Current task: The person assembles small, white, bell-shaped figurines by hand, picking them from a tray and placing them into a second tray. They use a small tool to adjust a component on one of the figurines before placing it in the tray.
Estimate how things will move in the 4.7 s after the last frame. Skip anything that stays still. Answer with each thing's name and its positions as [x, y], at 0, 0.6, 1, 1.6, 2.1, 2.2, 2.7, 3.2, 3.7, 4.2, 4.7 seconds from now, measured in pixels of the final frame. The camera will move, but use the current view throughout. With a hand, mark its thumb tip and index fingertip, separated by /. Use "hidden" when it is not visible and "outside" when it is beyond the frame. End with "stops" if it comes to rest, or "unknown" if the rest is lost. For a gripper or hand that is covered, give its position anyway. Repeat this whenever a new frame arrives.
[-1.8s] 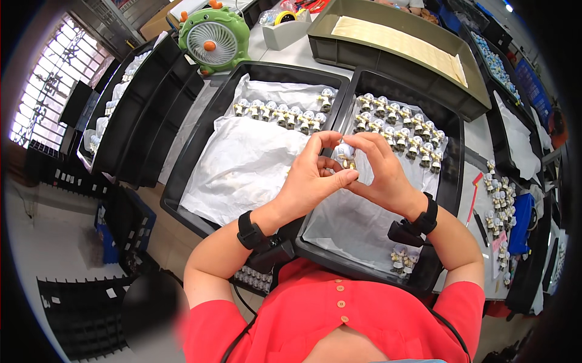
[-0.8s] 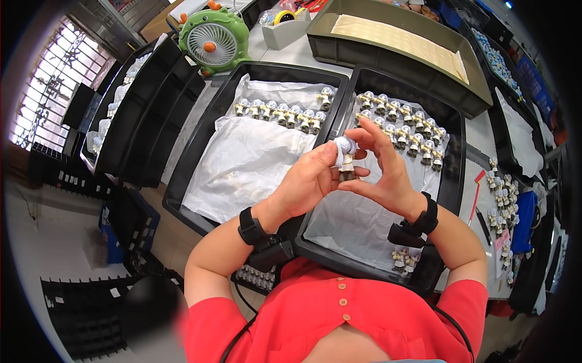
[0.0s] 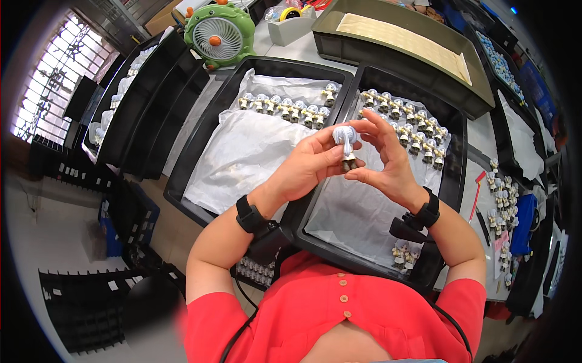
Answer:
white and gold figurine: [346, 148] [289, 154] [288, 159] [283, 163] stops
white and gold figurine: [400, 255] [400, 255] [400, 255] [401, 254] [353, 150] [348, 148] [347, 148] [347, 149] [348, 159] [350, 157] [350, 153]
left hand: [341, 138]/[355, 128] [284, 157]/[282, 146] [287, 163]/[281, 152] [298, 134]/[292, 121] [355, 146]/[355, 119] [352, 146]/[353, 119] [354, 168]/[342, 121] [345, 151]/[342, 124] [344, 142]/[360, 139] [338, 137]/[361, 134] [337, 134]/[363, 132]
right hand: [348, 176]/[366, 109] [360, 157]/[367, 111] [361, 162]/[353, 135] [399, 255]/[396, 238] [359, 161]/[358, 123] [355, 172]/[354, 122] [348, 176]/[350, 129] [351, 174]/[356, 126] [346, 181]/[348, 129] [344, 187]/[356, 117] [346, 182]/[355, 121]

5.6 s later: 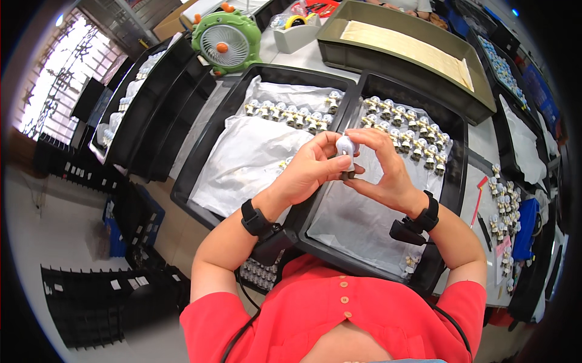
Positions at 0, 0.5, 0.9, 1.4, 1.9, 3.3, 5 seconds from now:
white and gold figurine: [346, 156] [272, 156] [272, 161] [275, 166] stops
white and gold figurine: [382, 128] [382, 129] [382, 130] [382, 131] [363, 129] [349, 155] [354, 147]
left hand: [347, 155]/[352, 135] [276, 154]/[269, 145] [276, 162]/[270, 153] [300, 142]/[298, 127] [353, 144]/[342, 116] [357, 151]/[364, 128] [340, 134]/[365, 126]
right hand: [352, 178]/[352, 135] [357, 168]/[358, 130] [361, 163]/[358, 133] [382, 148]/[385, 118] [368, 151]/[365, 96] [351, 179]/[357, 127] [354, 175]/[361, 128]

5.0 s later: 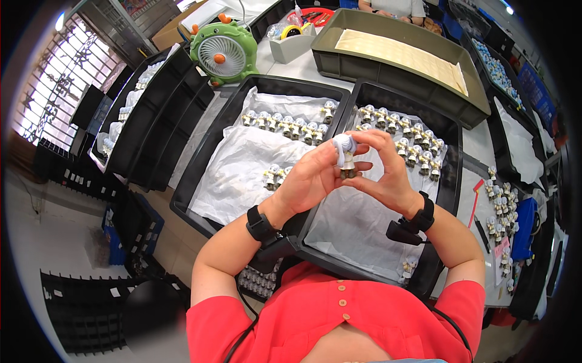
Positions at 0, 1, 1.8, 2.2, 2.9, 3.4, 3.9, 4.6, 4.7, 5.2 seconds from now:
white and gold figurine: [346, 156] [255, 158] [257, 166] [258, 170] stops
white and gold figurine: hidden hidden [387, 148] [378, 154] [351, 147] [352, 156] [347, 150] [352, 157] stops
left hand: [332, 144]/[357, 135] [264, 163]/[251, 153] [329, 168]/[332, 151] [348, 166]/[349, 141] [348, 158]/[344, 132] [349, 166]/[342, 147] [342, 158]/[335, 143] [341, 156]/[339, 151] [335, 150]/[338, 153] [329, 145]/[335, 150]
right hand: [347, 183]/[353, 137] [363, 149]/[360, 129] [389, 155]/[387, 139] [378, 159]/[372, 139] [356, 151]/[353, 129] [359, 157]/[350, 138] [351, 172]/[346, 140] [348, 176]/[350, 156] stops

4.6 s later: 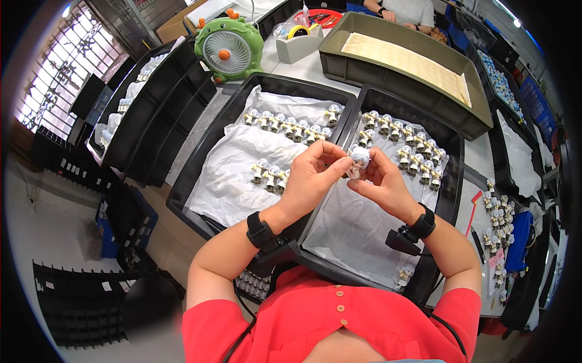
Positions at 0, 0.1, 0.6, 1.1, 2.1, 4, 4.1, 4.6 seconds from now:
white and gold figurine: [357, 163] [355, 165] [354, 165] [344, 161] [351, 166] [251, 159] stops
left hand: [346, 162]/[344, 157] [340, 155]/[343, 159] [335, 150]/[340, 155] [326, 143]/[345, 133] [333, 143]/[360, 139] [253, 160]/[249, 152] [253, 159]/[249, 152] [249, 164]/[245, 156]
right hand: [351, 183]/[354, 162] [351, 184]/[354, 165] [350, 183]/[355, 165] [345, 191]/[354, 153] [346, 194]/[355, 143] [363, 159]/[365, 138] [363, 159]/[365, 137] [384, 146]/[384, 133]

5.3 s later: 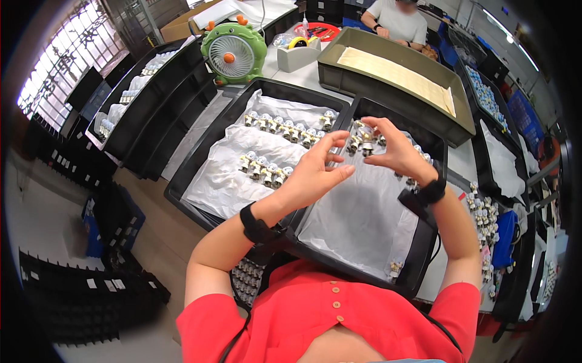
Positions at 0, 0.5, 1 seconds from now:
white and gold figurine: [366, 142] [345, 153] [344, 157]
left hand: [352, 172]/[349, 140] [347, 168]/[344, 150] [342, 164]/[340, 150]
right hand: [369, 162]/[366, 125] [338, 178]/[354, 129] [338, 181]/[353, 131]

